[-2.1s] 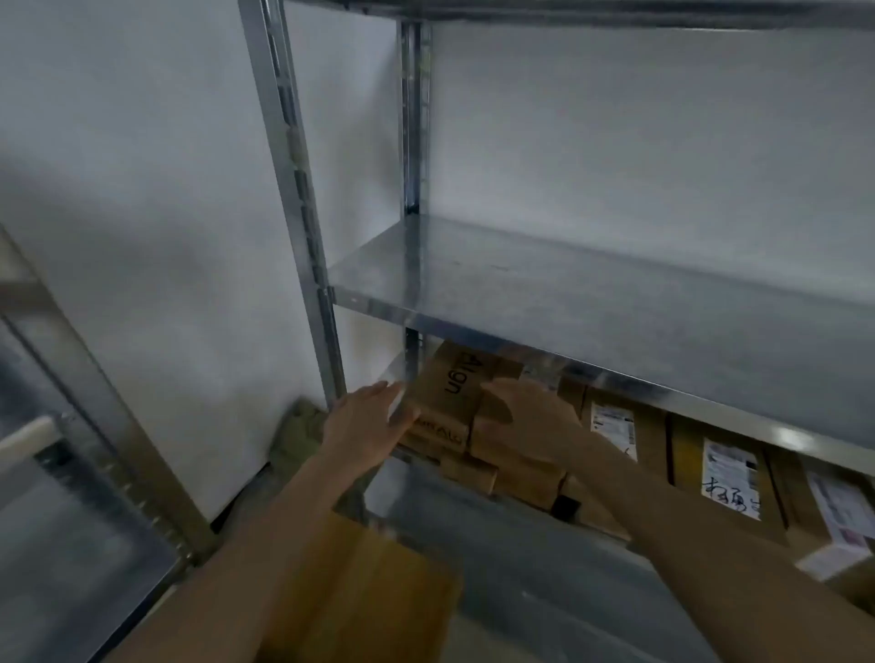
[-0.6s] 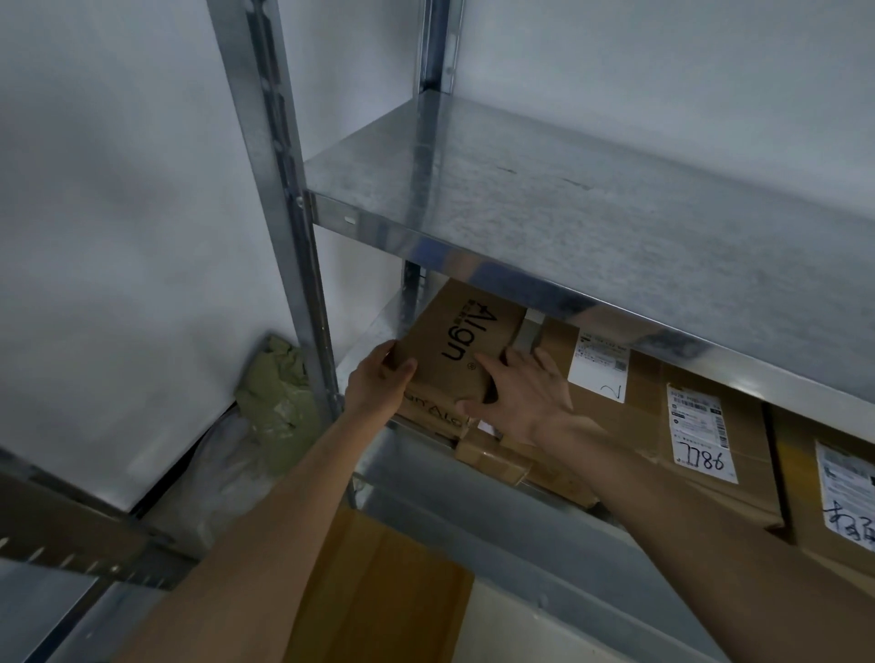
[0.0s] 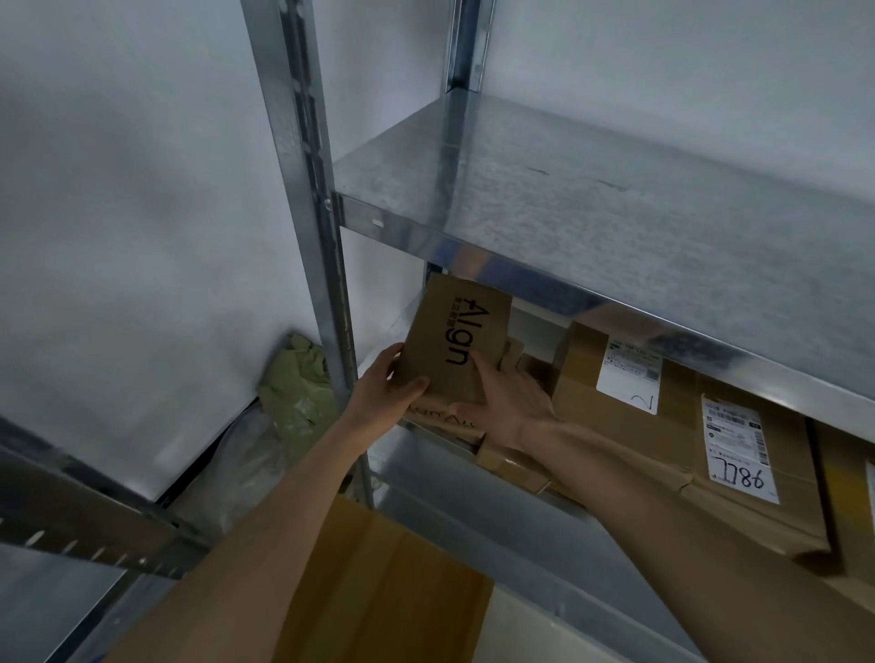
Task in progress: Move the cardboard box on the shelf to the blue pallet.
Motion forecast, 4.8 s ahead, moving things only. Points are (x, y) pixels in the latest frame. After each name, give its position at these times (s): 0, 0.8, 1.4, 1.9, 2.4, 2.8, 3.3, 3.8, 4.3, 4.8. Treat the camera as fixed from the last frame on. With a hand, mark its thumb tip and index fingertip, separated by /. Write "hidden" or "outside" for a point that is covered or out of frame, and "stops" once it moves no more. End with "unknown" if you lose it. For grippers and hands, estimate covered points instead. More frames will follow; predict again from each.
brown cardboard box printed Algn: (455, 349) (456, 413) hidden hidden hidden hidden hidden hidden hidden hidden
left hand: (427, 381)/(407, 345) (444, 499)/(394, 415) unknown
right hand: (446, 406)/(465, 349) (467, 510)/(482, 401) unknown

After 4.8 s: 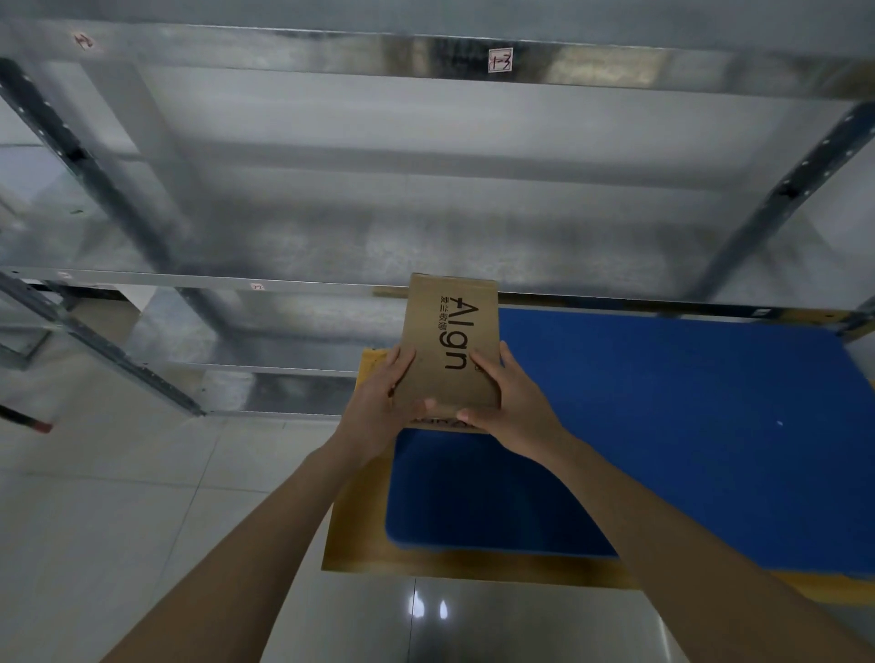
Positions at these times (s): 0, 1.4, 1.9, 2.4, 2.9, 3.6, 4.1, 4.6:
brown cardboard box printed Algn: (451, 349) (453, 328) (447, 327) (450, 333) (452, 342) (463, 334) stops
left hand: (434, 398)/(412, 341) (441, 377)/(415, 326) (436, 373)/(410, 329) (438, 381)/(414, 334) (438, 388)/(413, 341) (471, 313)/(448, 244) unknown
right hand: (455, 411)/(474, 345) (463, 389)/(474, 328) (461, 391)/(467, 329) (464, 399)/(471, 337) (466, 409)/(474, 344) (578, 346)/(602, 272) unknown

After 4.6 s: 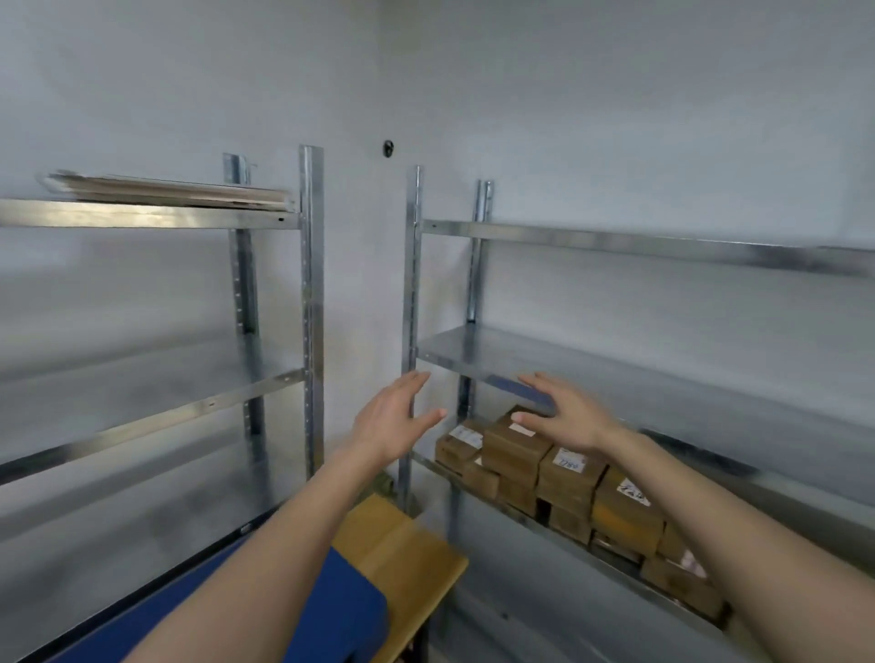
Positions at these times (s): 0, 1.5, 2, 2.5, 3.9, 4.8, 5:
wide cardboard box with white shipping label: (515, 443) (515, 443) (519, 435) (511, 428) (341, 435) outside outside
left hand: (451, 404)/(432, 366) (508, 425)/(502, 414) (510, 434)/(503, 419) (502, 434)/(494, 416) (335, 461)/(305, 434) outside outside
right hand: (513, 413)/(522, 372) (525, 448)/(535, 426) (518, 451)/(531, 430) (510, 445)/(523, 424) (360, 465)/(354, 418) outside outside

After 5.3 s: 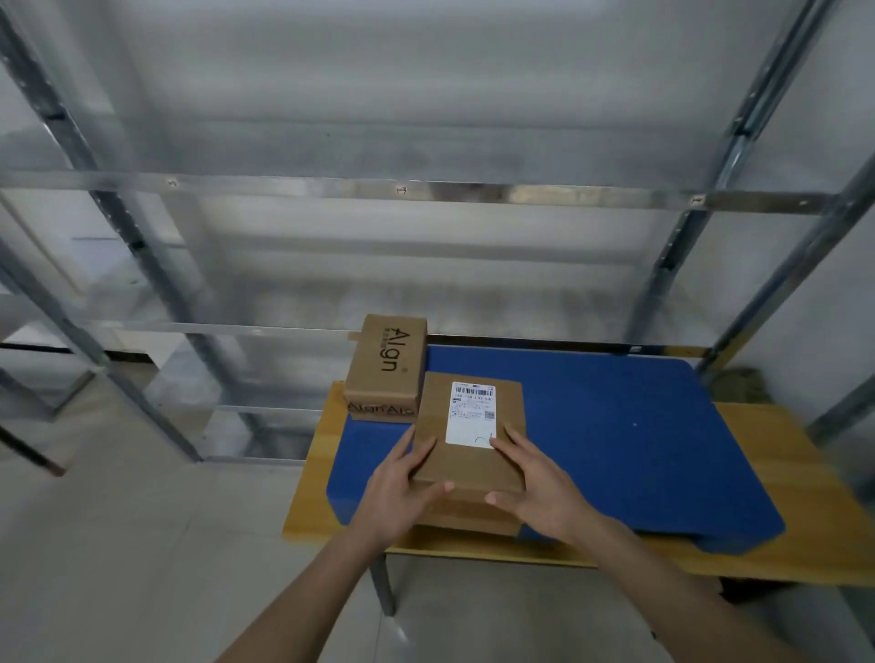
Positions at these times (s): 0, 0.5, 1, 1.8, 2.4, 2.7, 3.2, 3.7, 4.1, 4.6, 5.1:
wide cardboard box with white shipping label: (469, 444) (471, 429) (470, 398) (465, 373) (464, 369) (465, 367) (471, 358) stops
left hand: (454, 479)/(431, 428) (460, 465)/(443, 420) (455, 430)/(442, 395) (440, 396)/(439, 372) (438, 390)/(438, 366) (440, 386)/(437, 363) (484, 335)/(475, 302) outside/(837, 183) outside unknown
right hand: (485, 495)/(494, 430) (488, 476)/(492, 421) (487, 440)/(489, 391) (481, 407)/(485, 363) (481, 401)/(483, 359) (489, 395)/(489, 350) (589, 350)/(598, 309) outside unknown

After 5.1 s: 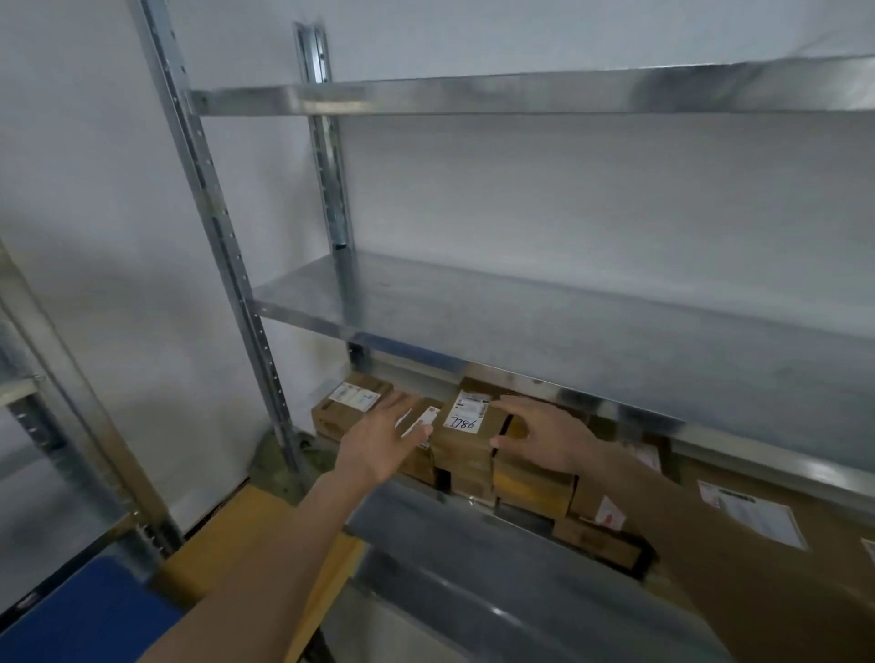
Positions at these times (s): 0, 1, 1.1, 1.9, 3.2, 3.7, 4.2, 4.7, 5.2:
small cardboard box with label marked 7786: (468, 425) (468, 422) (468, 421) (459, 416) (296, 479) outside outside outside outside
left hand: (429, 421)/(417, 392) (454, 432)/(454, 411) (456, 432)/(457, 410) (446, 429)/(447, 409) (284, 524)/(260, 480) outside outside outside outside
right hand: (491, 437)/(489, 399) (477, 442)/(482, 409) (475, 442)/(481, 409) (458, 444)/(461, 409) (311, 525)/(301, 456) outside outside outside outside

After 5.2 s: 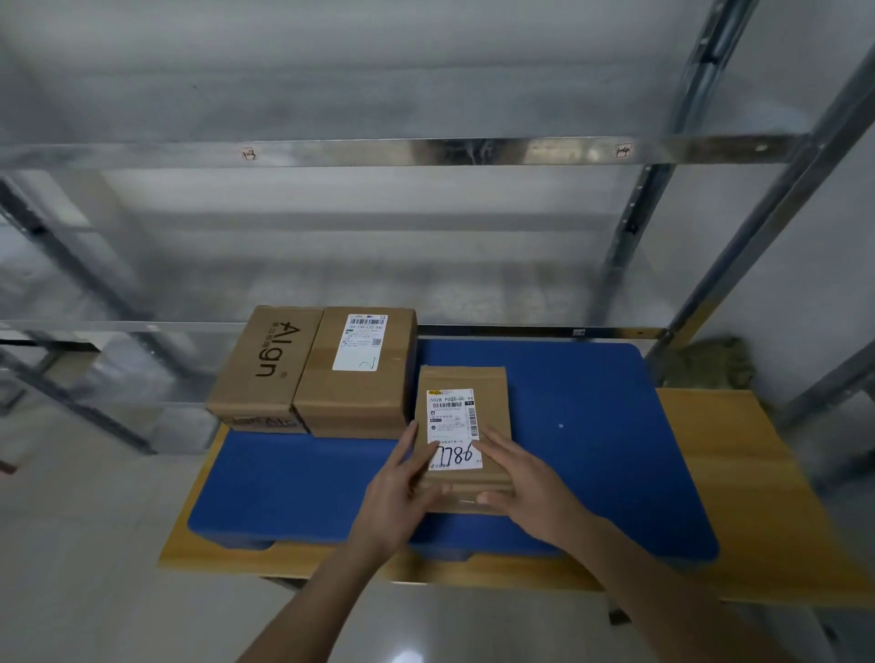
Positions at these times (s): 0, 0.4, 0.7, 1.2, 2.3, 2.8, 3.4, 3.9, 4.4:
small cardboard box with label marked 7786: (462, 435) (456, 396) (450, 377) (447, 362) (447, 348) (463, 369) (463, 369) (463, 369) hidden
left hand: (449, 483)/(442, 433) (436, 448)/(439, 409) (429, 431)/(432, 394) (425, 417)/(428, 385) (427, 413)/(427, 380) (437, 392)/(435, 356) (660, 258)/(651, 191) outside unknown
right hand: (478, 498)/(471, 434) (475, 461)/(468, 404) (470, 445)/(465, 394) (470, 431)/(464, 382) (468, 416)/(463, 369) (507, 397)/(509, 342) (839, 307)/(852, 224) outside unknown

